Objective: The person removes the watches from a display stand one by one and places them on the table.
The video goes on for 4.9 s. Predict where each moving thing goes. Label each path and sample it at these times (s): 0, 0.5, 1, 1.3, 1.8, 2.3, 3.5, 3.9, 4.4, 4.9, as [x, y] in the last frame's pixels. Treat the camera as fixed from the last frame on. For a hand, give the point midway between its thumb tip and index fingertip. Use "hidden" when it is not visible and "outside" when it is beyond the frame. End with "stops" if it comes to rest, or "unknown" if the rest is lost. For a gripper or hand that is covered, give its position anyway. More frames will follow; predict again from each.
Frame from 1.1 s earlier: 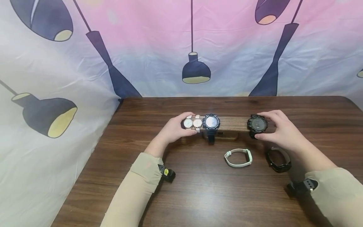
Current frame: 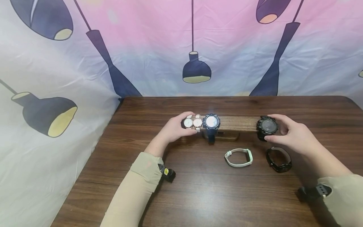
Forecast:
black digital sports watch: [267, 127] [269, 127] [273, 132] [273, 135] [267, 139] [253, 138] [210, 150] [206, 154] [206, 158] [210, 159]
right hand: [263, 127] [265, 128] [268, 132] [270, 135] [263, 140] [248, 140] [206, 150] [201, 154] [202, 157] [209, 157]

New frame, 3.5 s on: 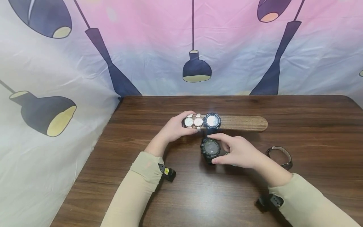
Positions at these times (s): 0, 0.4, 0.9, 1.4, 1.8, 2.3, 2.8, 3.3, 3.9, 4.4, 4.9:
black digital sports watch: [210, 149] [207, 153] [206, 158] [210, 159] [210, 161] stops
right hand: [206, 150] [202, 154] [202, 157] [209, 157] [213, 161] [212, 160] [211, 157] [218, 140] [227, 129] [231, 124] [232, 122]

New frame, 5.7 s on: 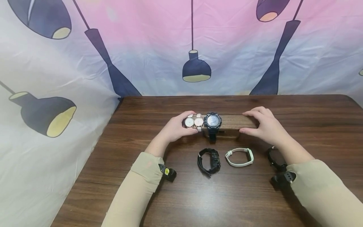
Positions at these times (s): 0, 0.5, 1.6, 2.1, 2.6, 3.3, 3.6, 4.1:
small white-dial watch with beige strap: [189, 122] [189, 122] [189, 122] [189, 122] [187, 121] [183, 122] [180, 124] [180, 132]
left hand: [193, 122] [192, 122] [193, 122] [192, 122] [190, 122] [185, 122] [183, 125] [181, 132]

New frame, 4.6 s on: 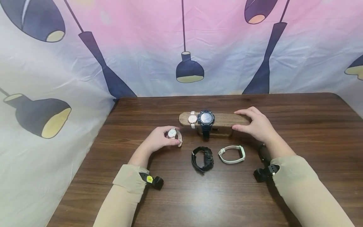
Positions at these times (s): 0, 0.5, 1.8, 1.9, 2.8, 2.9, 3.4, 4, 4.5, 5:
small white-dial watch with beige strap: [174, 135] [173, 137] [174, 140] stops
left hand: [175, 136] [171, 137] [168, 143] [168, 143] [168, 136] [167, 134] [164, 123] [178, 119] [185, 120] [188, 120]

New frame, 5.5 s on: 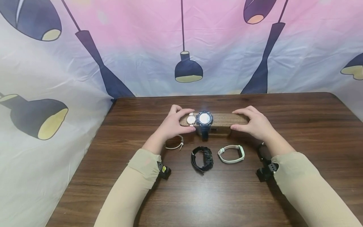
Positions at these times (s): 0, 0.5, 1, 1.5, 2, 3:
rose gold watch with white strap: [191, 120] [191, 119] [191, 119] [190, 119] [187, 119] [178, 118]
left hand: [190, 120] [191, 120] [191, 120] [189, 120] [185, 120] [178, 120]

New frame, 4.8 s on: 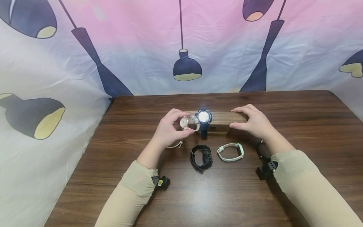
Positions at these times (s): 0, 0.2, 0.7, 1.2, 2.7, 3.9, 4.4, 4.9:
rose gold watch with white strap: [189, 123] [193, 126] [205, 134] [214, 144] [222, 162] [224, 178] stops
left hand: [187, 124] [191, 127] [198, 136] [207, 145] [216, 163] [216, 165] [216, 160] [208, 140]

